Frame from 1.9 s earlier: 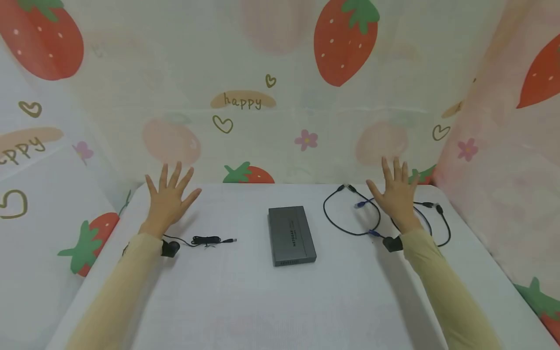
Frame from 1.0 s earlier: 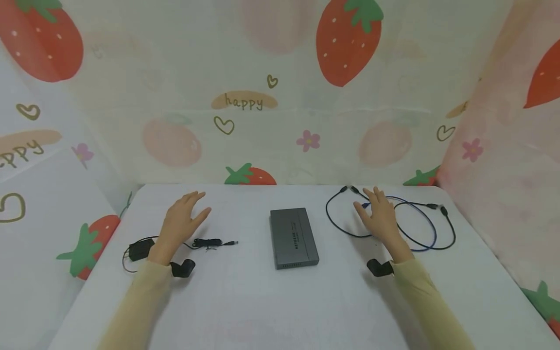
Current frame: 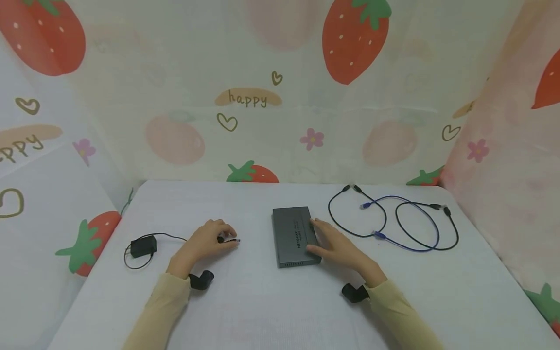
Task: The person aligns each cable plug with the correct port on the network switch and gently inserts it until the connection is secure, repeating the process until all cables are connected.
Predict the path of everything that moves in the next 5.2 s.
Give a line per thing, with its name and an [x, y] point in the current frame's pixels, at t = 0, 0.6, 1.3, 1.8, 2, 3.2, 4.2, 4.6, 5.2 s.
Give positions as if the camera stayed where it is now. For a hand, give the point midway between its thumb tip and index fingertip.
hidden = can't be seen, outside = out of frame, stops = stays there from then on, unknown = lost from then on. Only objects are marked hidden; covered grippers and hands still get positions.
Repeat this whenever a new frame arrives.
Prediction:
dark gray network switch: [296, 236] [296, 236] [297, 230] [295, 222] [295, 219] stops
black power adapter with cord: [143, 246] [143, 245] [143, 245] [143, 245] [144, 245] [144, 245] [152, 249] stops
left hand: [236, 236] [237, 237] [237, 237] [236, 237] [235, 236] [240, 233] [272, 236] [280, 239] [282, 241]

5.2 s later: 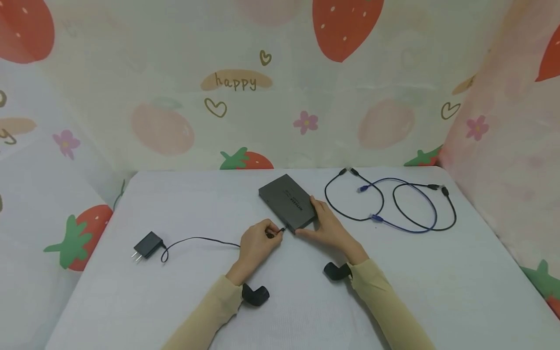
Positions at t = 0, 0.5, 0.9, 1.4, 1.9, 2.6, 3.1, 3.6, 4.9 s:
left hand: [278, 229] [278, 228] [279, 227] [279, 228] [280, 227] [280, 225] [280, 226] [282, 224] [280, 214]

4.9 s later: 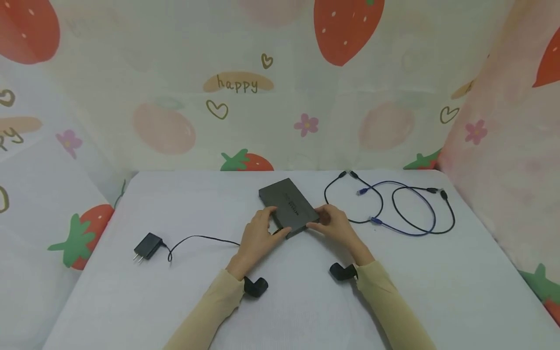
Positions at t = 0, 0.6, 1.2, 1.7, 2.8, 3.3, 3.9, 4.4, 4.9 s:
dark gray network switch: [289, 206] [284, 209] [281, 210] [278, 211] [278, 211] [275, 208] [273, 203] [271, 200] [270, 198]
left hand: [279, 215] [276, 220] [270, 221] [264, 219] [266, 222] [263, 219] [256, 211] [247, 204] [244, 199]
right hand: [306, 216] [299, 223] [294, 228] [290, 228] [288, 185] [289, 185] stops

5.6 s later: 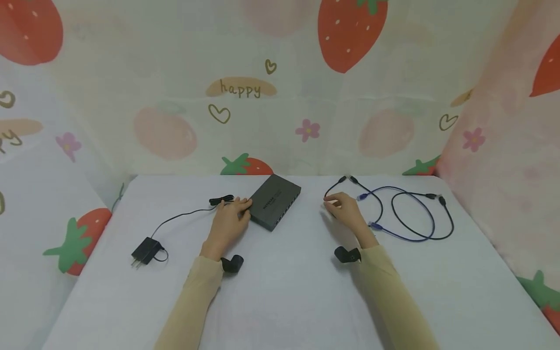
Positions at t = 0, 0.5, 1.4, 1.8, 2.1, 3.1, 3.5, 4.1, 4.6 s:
blue ethernet cable: [433, 220] [433, 220] [434, 223] [427, 231] [422, 233] [387, 237] [378, 243] [370, 245] [369, 245]
right hand: [319, 199] [354, 211] [365, 221] [357, 212] [347, 207] [305, 224] [288, 226] [278, 226] [277, 224]

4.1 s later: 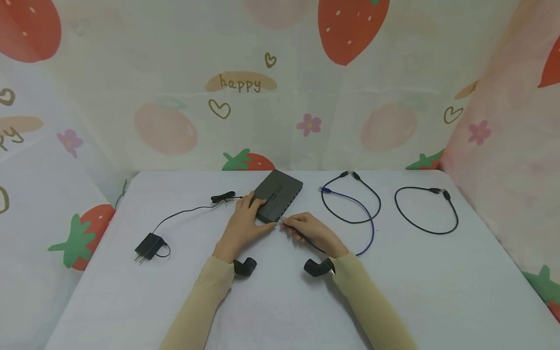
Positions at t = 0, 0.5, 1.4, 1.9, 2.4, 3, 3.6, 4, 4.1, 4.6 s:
blue ethernet cable: [372, 240] [370, 240] [369, 238] [369, 239] [368, 237] [369, 238] [369, 238] [375, 238] [374, 240] [363, 233]
right hand: [279, 221] [278, 220] [277, 220] [277, 220] [276, 220] [279, 220] [281, 221] [281, 220] [281, 221] [303, 209]

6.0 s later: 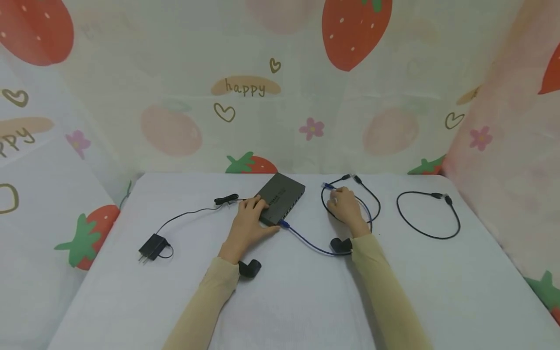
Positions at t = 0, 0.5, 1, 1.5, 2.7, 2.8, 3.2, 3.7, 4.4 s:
black ethernet cable: [377, 215] [327, 209] [327, 208] [369, 218] [390, 218] [392, 218] [386, 217] stops
right hand: [324, 196] [337, 180] [331, 175] [313, 184] [301, 210] [300, 210] [296, 213] [294, 213] [291, 215]

